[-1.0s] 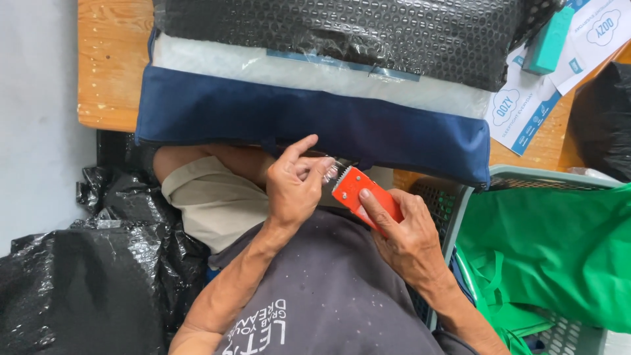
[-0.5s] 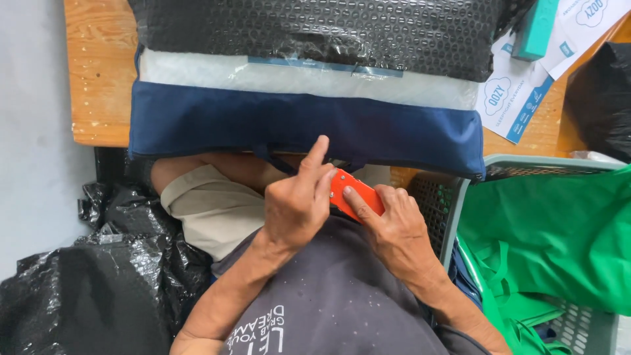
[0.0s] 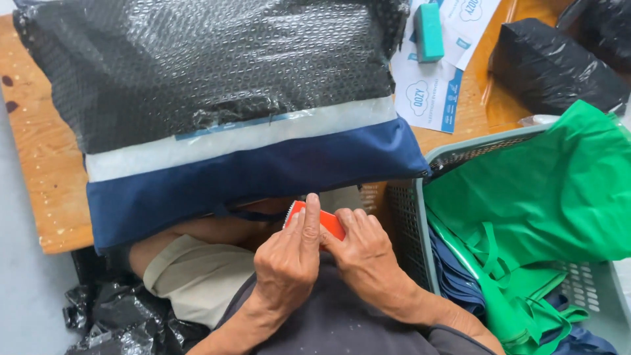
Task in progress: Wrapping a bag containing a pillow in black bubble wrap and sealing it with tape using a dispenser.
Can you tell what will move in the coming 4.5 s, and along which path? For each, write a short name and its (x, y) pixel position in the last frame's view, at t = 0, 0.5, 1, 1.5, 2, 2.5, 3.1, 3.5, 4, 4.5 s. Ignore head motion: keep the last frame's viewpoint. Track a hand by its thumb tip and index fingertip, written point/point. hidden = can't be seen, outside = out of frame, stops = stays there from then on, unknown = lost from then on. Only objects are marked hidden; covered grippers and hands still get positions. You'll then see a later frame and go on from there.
red tape dispenser with tape roll: (321, 222) (371, 192) (366, 153) (470, 94) (462, 97) stops
strip of clear tape: hidden hidden hidden (394, 164) (399, 161) (413, 162) (419, 85) (403, 87) (399, 72) (399, 78)
left hand: (311, 220)/(310, 201) (372, 201)/(374, 174) (470, 272)/(479, 252) (362, 160)/(353, 121) (357, 152)/(356, 122) (406, 165)/(387, 114) (366, 68)/(393, 66) (382, 89)/(387, 81) (381, 90)/(389, 68) (381, 89)/(387, 80)
right hand: (329, 228)/(312, 213) (387, 208)/(365, 181) (381, 177)/(365, 151) (470, 97)/(477, 87) (418, 140)/(409, 132) (430, 166)/(433, 171) (451, 93)/(447, 98) (422, 85)/(419, 92) (419, 70)/(413, 70) (424, 73)/(418, 77)

